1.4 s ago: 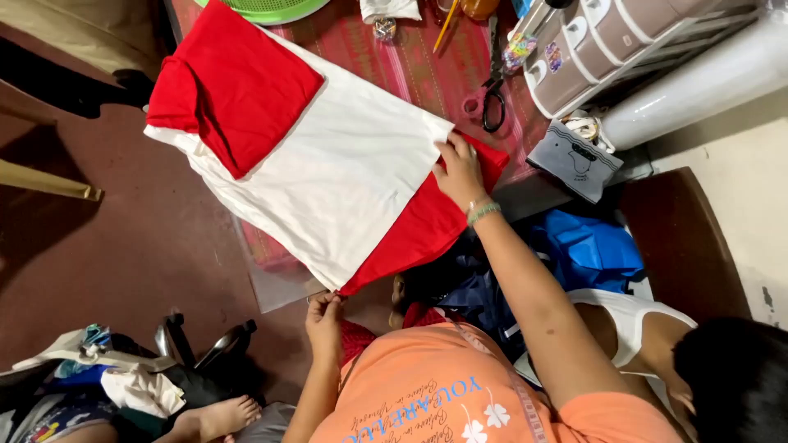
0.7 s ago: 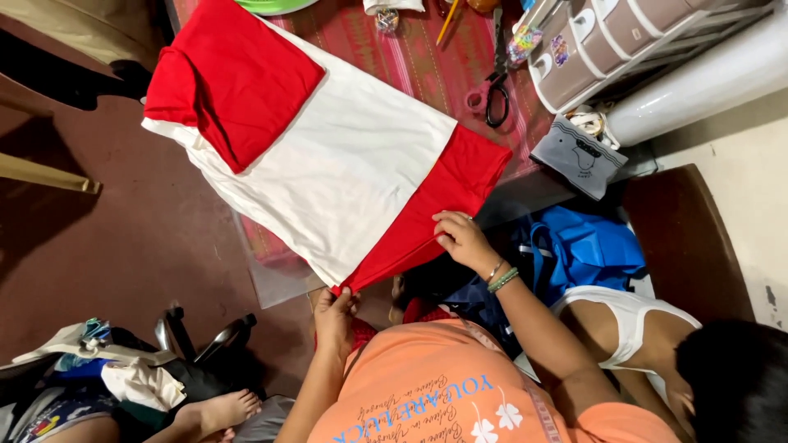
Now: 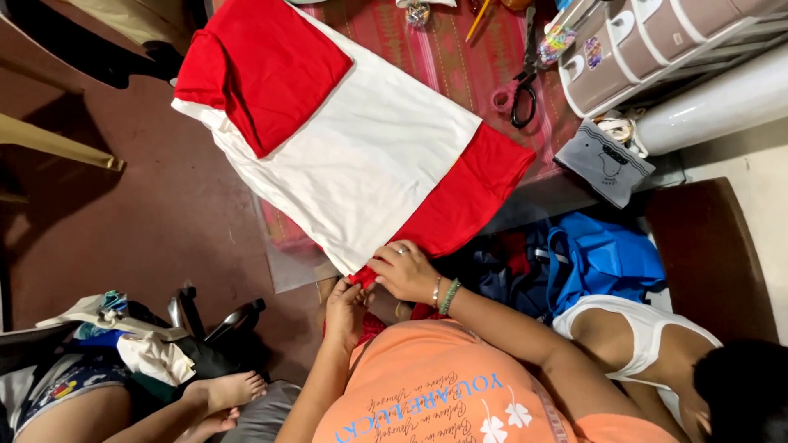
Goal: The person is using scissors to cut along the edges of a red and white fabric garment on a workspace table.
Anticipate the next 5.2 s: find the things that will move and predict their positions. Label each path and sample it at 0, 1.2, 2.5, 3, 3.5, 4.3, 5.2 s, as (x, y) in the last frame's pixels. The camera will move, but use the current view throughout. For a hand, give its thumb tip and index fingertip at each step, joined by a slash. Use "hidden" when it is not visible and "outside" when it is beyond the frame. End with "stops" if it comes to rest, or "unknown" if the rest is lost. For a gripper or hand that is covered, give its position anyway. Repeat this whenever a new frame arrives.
left hand: (363, 282)/(359, 278) (358, 282)/(341, 276) (357, 280)/(352, 276) (358, 280)/(358, 277) (365, 280)/(356, 266) (460, 243)/(461, 232) (476, 248)/(478, 211)
right hand: (373, 277)/(367, 262) (365, 279)/(359, 271) (435, 250)/(437, 248) (450, 244)/(443, 240) (504, 207)/(498, 206) (508, 177)/(515, 176) (523, 146)/(530, 145)

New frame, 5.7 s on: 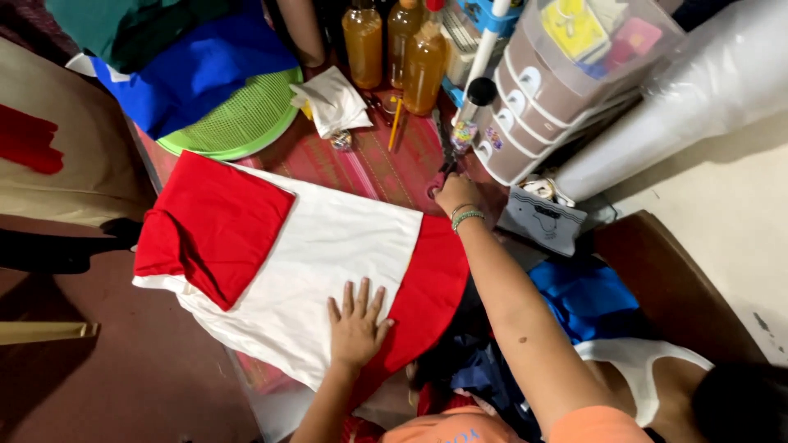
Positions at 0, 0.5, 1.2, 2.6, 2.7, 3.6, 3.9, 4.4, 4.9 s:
red and white garment: (302, 265) (296, 262) (291, 262) (296, 250) (295, 250) (297, 245) (298, 243) (286, 248) (281, 222)
scissors with pink and black handles: (448, 162) (449, 157) outside outside outside outside (351, 379) (365, 345) (349, 314)
left hand: (394, 319)/(383, 286) (394, 322)/(382, 286) (321, 407)/(334, 386) (331, 381)/(348, 378) (329, 392)/(344, 385) (228, 237)/(210, 211) (183, 214)/(163, 198) (166, 193)/(153, 181) (216, 197)/(215, 171)
right hand: (434, 187)/(451, 182) (447, 186)/(451, 193) outside outside outside outside (320, 400)/(340, 420) (343, 367)/(355, 380) (321, 342)/(339, 349)

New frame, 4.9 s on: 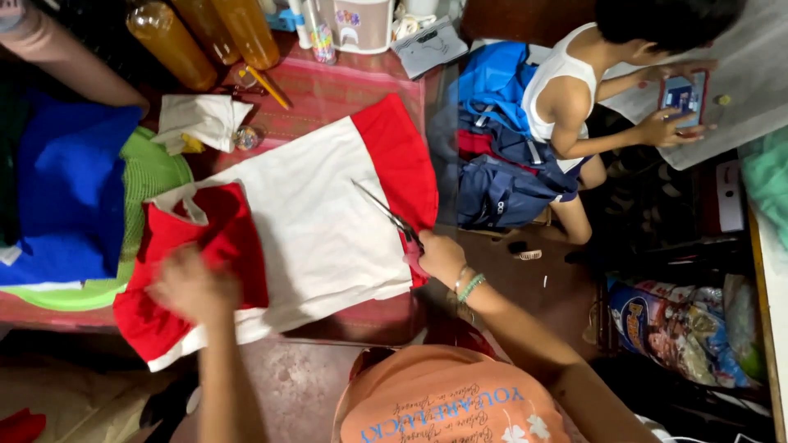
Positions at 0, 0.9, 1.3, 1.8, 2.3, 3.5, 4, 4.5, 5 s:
scissors with pink and black handles: (401, 225) (336, 219) stops
left hand: (216, 269)/(193, 249) (387, 285)/(386, 281) (412, 295)/(409, 286) (408, 280)/(408, 273) (411, 281)/(410, 276) (366, 318)/(366, 311) (349, 311)/(351, 309) (345, 323)/(348, 316) (412, 320)/(406, 293)
right hand: (409, 257)/(422, 249) (421, 284)/(417, 273) (422, 290)/(426, 281) (419, 286)/(420, 282) (415, 283)/(419, 280) (412, 280)/(413, 273) (416, 271)/(414, 264) (418, 293)/(421, 291) (432, 297)/(421, 290)

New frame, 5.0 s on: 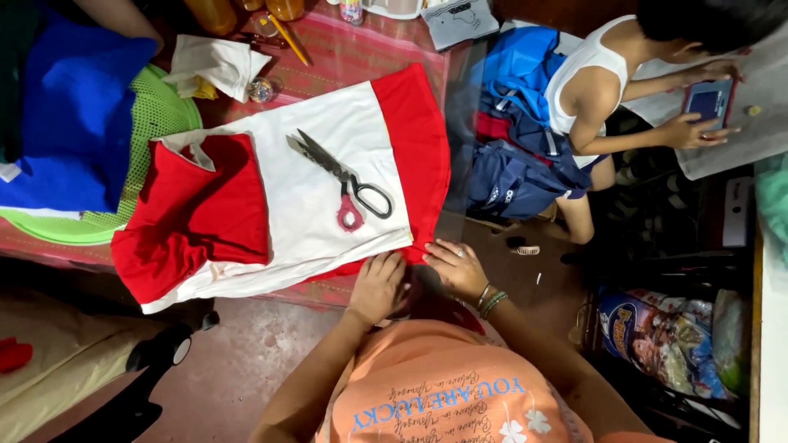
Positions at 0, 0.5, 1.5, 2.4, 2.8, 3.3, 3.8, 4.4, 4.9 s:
left hand: (410, 287)/(407, 260) (430, 293)/(424, 261) (429, 277)/(424, 259) (427, 261)/(424, 256) (436, 258)/(427, 254) (422, 243)/(418, 246) (427, 247)/(422, 248) (430, 255)/(429, 251) (421, 250)/(419, 248)
right hand: (433, 266)/(422, 258) (448, 198)/(450, 196) (442, 210)/(442, 213) (432, 233)/(434, 233) (436, 231)/(435, 232) (431, 231)/(429, 226) (427, 218)/(428, 221) (441, 219)/(434, 220) (426, 213)/(426, 216)

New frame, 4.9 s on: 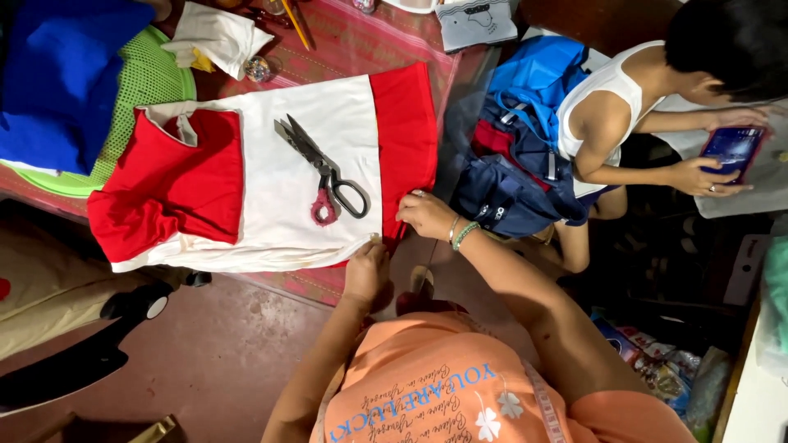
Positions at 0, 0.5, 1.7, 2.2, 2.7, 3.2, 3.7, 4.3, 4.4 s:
left hand: (386, 252)/(385, 250) (374, 245)/(378, 242) (389, 252)/(385, 250) (380, 242)/(393, 226) (384, 241)/(391, 224) (382, 241)/(385, 220) (397, 238)/(390, 226) (389, 233)/(388, 222) (388, 230)/(388, 220)
right hand: (398, 216)/(397, 219) (396, 222)/(395, 217) (388, 216)/(395, 215) (408, 207)/(404, 199) (400, 218)/(409, 213) (407, 219)/(412, 217) (402, 227)/(392, 216) (394, 216)/(392, 213) (393, 211)/(391, 210)

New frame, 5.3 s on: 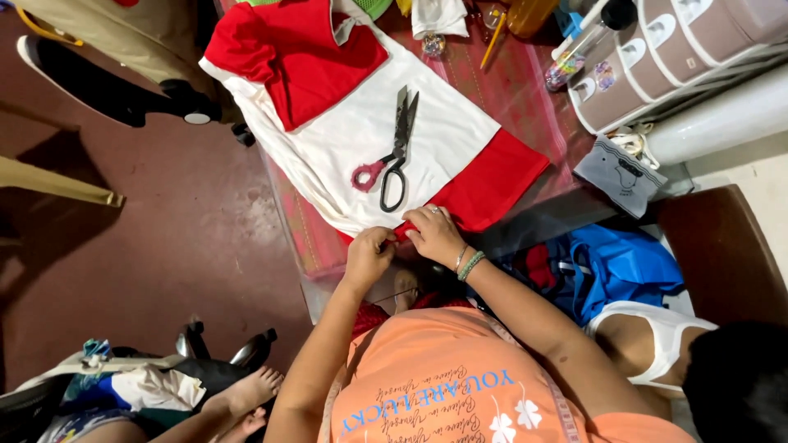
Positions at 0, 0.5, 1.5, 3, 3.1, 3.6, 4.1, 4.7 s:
left hand: (394, 247)/(395, 240) (380, 253)/(380, 242) (367, 254)/(364, 252) (395, 257)/(399, 257) (399, 258)/(402, 256) (408, 250)/(403, 246) (405, 241)/(400, 242) (401, 241)/(397, 242)
right hand: (406, 233)/(405, 222) (405, 237)/(408, 235) (406, 238)/(410, 236) (410, 247)/(414, 249) (409, 247)/(413, 250) (460, 227)/(455, 222) (449, 234)/(446, 228) (445, 235)/(446, 236)

